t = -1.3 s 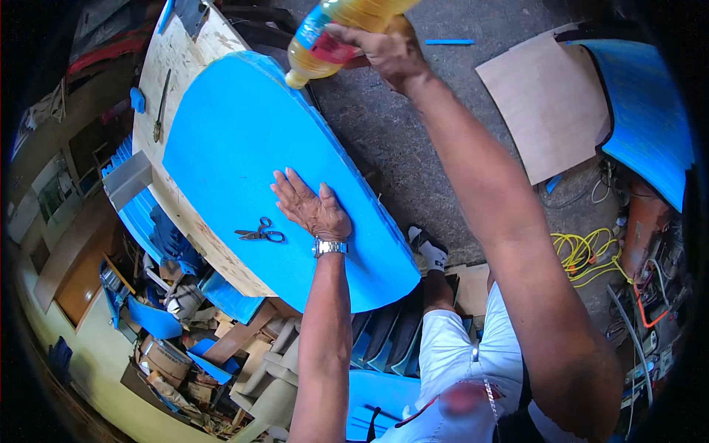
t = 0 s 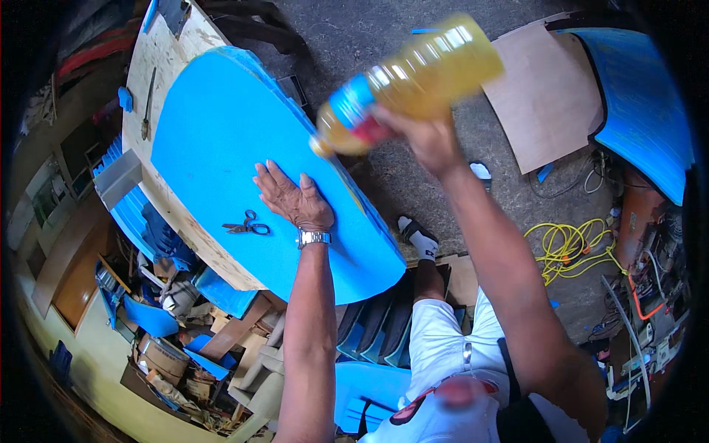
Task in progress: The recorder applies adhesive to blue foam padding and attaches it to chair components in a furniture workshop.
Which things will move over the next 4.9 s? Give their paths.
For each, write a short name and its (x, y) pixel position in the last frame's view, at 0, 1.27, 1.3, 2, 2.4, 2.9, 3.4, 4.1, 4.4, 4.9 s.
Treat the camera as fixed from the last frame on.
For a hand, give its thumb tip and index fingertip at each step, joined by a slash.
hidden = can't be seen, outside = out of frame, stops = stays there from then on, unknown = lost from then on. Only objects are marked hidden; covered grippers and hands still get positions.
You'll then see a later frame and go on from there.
plastic bottle of yellow adhesive: (408, 85) (457, 178) (460, 192) (477, 229) (466, 204) (476, 226) (463, 278) (445, 291) (437, 285) (450, 302)
rounded blue foam sheet: (264, 175) (264, 175) (264, 175) (264, 175) (264, 175) (264, 175) (278, 157) (281, 155) (281, 158) (283, 175)
right hand: (380, 111)/(372, 103) (436, 196)/(432, 171) (444, 211)/(440, 186) (456, 244)/(461, 216) (446, 223)/(444, 203) (468, 236)/(465, 216) (475, 294)/(467, 271) (455, 309)/(452, 285) (446, 299)/(442, 280) (458, 319)/(455, 296)

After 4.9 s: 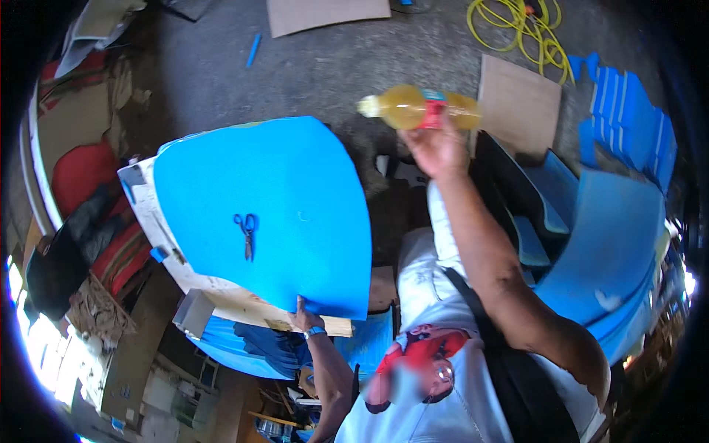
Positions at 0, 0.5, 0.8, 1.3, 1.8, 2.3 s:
plastic bottle of yellow adhesive: (421, 110) (429, 89) (440, 79) (434, 70) (218, 93) (187, 48)
rounded blue foam sheet: (269, 213) (258, 225) (257, 206) (235, 210) (205, 238) (199, 224)
left hand: (297, 297)/(291, 296) (296, 294)/(290, 305) (355, 229)/(311, 226) (318, 230)/(300, 221) (262, 261)/(248, 252) (264, 282)/(248, 275)
right hand: (450, 108)/(422, 102) (456, 84)/(430, 81) (467, 74)/(442, 71) (448, 69)/(432, 66) (218, 169)/(200, 127) (185, 89)/(178, 77)

